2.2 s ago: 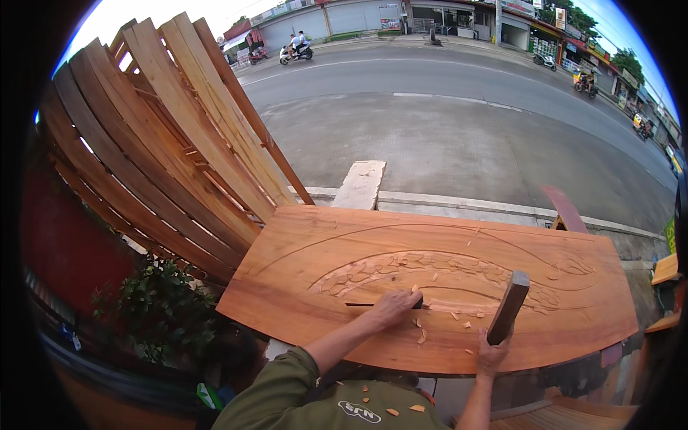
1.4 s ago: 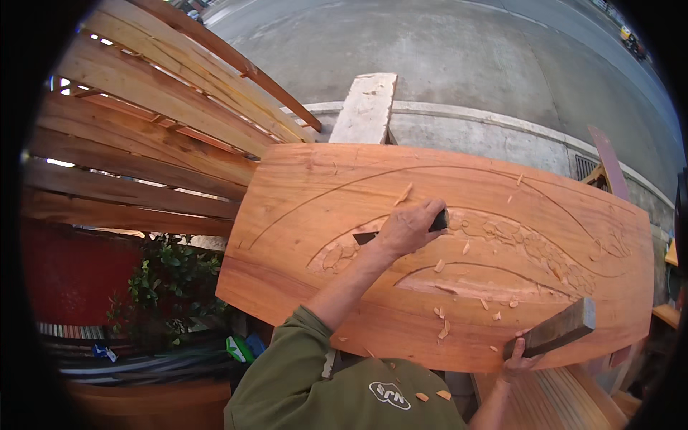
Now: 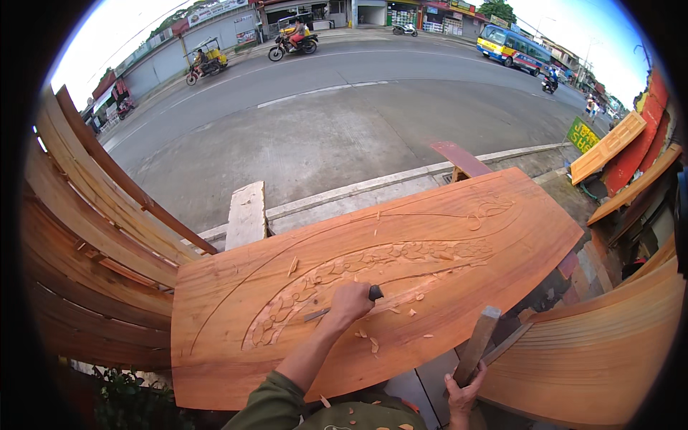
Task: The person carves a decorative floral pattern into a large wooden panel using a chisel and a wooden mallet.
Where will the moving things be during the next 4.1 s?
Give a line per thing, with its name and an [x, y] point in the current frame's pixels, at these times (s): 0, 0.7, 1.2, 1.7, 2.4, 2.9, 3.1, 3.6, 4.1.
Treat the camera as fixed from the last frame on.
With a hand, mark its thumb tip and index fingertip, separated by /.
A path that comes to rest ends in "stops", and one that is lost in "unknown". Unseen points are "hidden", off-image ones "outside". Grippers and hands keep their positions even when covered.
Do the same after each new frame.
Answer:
metal chisel with dark handle: [346, 304] [383, 350] [382, 343] [378, 334] stops
wooden block mallet: [476, 346] [483, 368] [458, 413] [406, 367] [396, 373] [411, 418] [397, 393] [397, 369] [407, 409]
left hand: [372, 302]/[371, 298] [408, 369]/[403, 361] [399, 362]/[393, 355] [395, 356]/[391, 349] [397, 355]/[393, 350] [398, 355]/[393, 349] [397, 356]/[392, 350] [396, 353]/[389, 347] [395, 350]/[391, 345]
right hand: [449, 378]/[474, 360] [444, 386]/[466, 367] [418, 397]/[453, 379] [404, 383]/[432, 362] [411, 378]/[425, 360] [408, 384]/[424, 362] [410, 386]/[425, 362] [416, 370]/[425, 351] [417, 384]/[432, 364]

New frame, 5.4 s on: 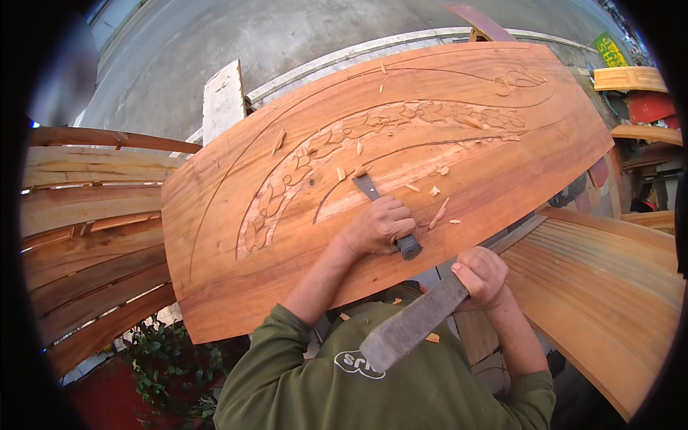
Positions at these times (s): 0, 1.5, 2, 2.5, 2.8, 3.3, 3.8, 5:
metal chisel with dark handle: [387, 215] [383, 202] [384, 241] [387, 237] [389, 240] [381, 226] [383, 229] [376, 231]
wooden block mallet: [419, 317] [494, 266] [457, 350] [431, 333] [421, 333] [413, 268] [433, 346] [428, 280]
left hand: [405, 238]/[400, 231] [416, 213]/[402, 210] [414, 259]/[399, 257] [407, 255]/[398, 251] [408, 264]/[400, 259] [404, 255]/[399, 249] stops
right hand: [435, 288]/[456, 262] [445, 300]/[473, 263] [431, 327]/[467, 296] [434, 284]/[444, 265] [433, 312]/[450, 287] [436, 277]/[449, 251] [435, 299]/[451, 279] [430, 293]/[453, 254]

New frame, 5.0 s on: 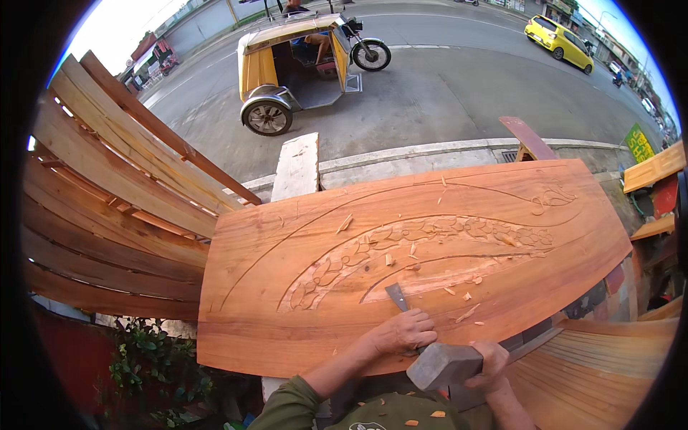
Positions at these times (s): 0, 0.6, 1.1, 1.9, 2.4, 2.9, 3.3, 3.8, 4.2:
metal chisel with dark handle: [411, 320] [380, 315] [424, 320] [426, 317] [425, 313] [423, 310] [423, 311] [420, 303] [423, 303]
wooden block mallet: [447, 365] [511, 358] [511, 364] [516, 369] [449, 381] [442, 365] [453, 410] [441, 338] [445, 366]
left hand: [427, 343]/[425, 338] [400, 326]/[400, 318] [439, 333]/[449, 324] [440, 337]/[439, 332] [443, 332]/[436, 326] [439, 331]/[433, 325] [439, 331]/[432, 324] [437, 325]/[434, 318] [441, 323]/[439, 315]
right hand: [446, 377]/[472, 346] [474, 374]/[491, 359] [476, 385]/[490, 372] [466, 375]/[494, 352] [457, 357]/[475, 343] [461, 357]/[476, 344] [459, 359]/[474, 348] [467, 338]/[476, 325] [465, 350]/[480, 333]

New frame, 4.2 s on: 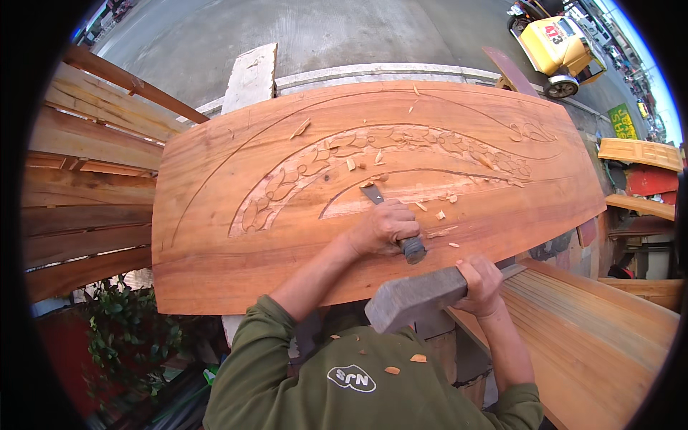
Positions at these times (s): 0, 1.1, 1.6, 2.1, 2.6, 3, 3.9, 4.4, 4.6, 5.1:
metal chisel with dark handle: [392, 221] [388, 240] [388, 241] [380, 234] [386, 236] [387, 232] [325, 208] [383, 247] [383, 246] [374, 243]
wooden block mallet: [419, 296] [446, 322] [421, 344] [402, 284] [420, 345] [404, 282] [444, 280] [466, 299] [456, 354] [397, 291]
left hand: [412, 246]/[410, 236] [412, 261]/[406, 257] [410, 258]/[404, 254] [405, 257]/[399, 253] [404, 253]/[400, 249] [407, 252]/[402, 248] [350, 188]/[339, 192] [399, 266]/[402, 263] [399, 265]/[400, 263] [396, 269]/[391, 264]
right hand: [440, 279]/[459, 261] [428, 314]/[464, 294] [428, 301]/[447, 287] [432, 284]/[445, 266] [429, 293]/[445, 279] [430, 280]/[442, 261] [444, 288]/[474, 265] [433, 322]/[470, 297] [420, 328]/[458, 305] [423, 296]/[437, 276]

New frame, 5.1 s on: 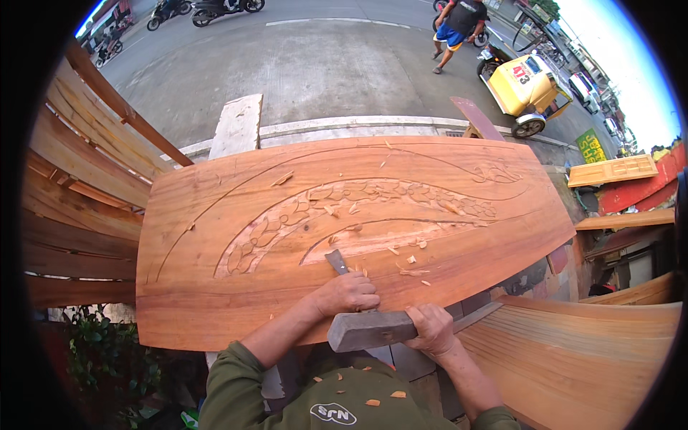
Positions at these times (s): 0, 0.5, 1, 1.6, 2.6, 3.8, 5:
metal chisel with dark handle: [350, 286] [349, 286] [346, 281] [343, 272] [308, 245] stops
wooden block mallet: [374, 329] [377, 365] [369, 322] [381, 304] [459, 246] stops
left hand: [372, 310]/[368, 304] [367, 303]/[363, 300] [368, 301]/[359, 298] [366, 283]/[359, 282] [331, 241]/[329, 237] [334, 247]/[330, 240] [334, 246]/[328, 238]
right hand: [399, 332]/[411, 312] [401, 335]/[409, 319] [401, 322]/[404, 303] [400, 310]/[413, 288] [446, 258]/[439, 262] stops

